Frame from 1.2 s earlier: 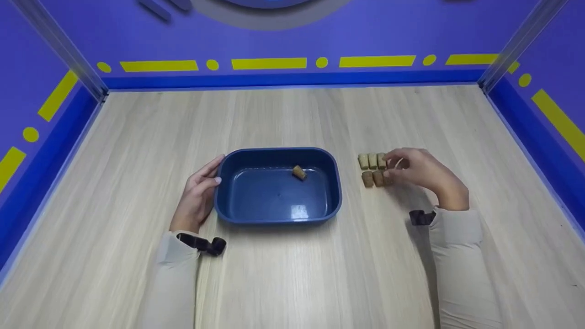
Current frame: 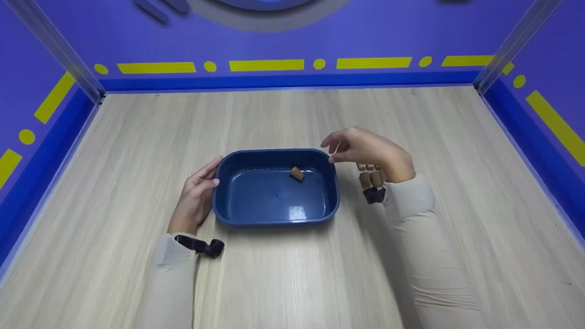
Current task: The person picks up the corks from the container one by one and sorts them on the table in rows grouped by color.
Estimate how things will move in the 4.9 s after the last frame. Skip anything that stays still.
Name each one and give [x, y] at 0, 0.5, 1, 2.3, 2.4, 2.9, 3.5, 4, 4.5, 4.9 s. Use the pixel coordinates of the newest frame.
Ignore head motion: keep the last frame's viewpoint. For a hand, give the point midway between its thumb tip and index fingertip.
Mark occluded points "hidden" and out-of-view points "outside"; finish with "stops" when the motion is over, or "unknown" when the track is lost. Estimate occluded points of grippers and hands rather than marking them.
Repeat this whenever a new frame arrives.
brown cork: [297, 174] [297, 174] [297, 173] [291, 178] [291, 177] [295, 171] [305, 160] [316, 155] [337, 155] [359, 161]
right hand: [330, 159] [309, 165] [298, 175] [298, 183] [297, 181] [302, 176] [312, 166] [319, 159] [341, 159] [363, 164]

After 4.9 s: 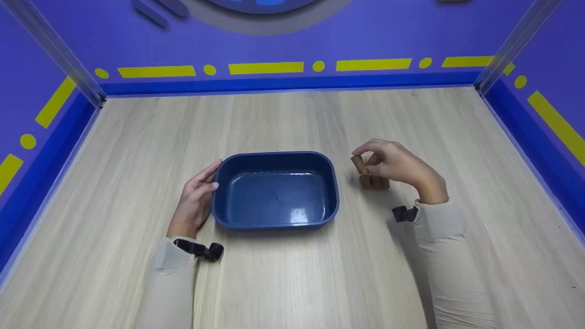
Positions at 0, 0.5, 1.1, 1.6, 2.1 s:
brown cork: [359, 164] [379, 168] [394, 174] stops
right hand: [363, 167] [383, 173] [401, 178] [399, 183] [397, 184]

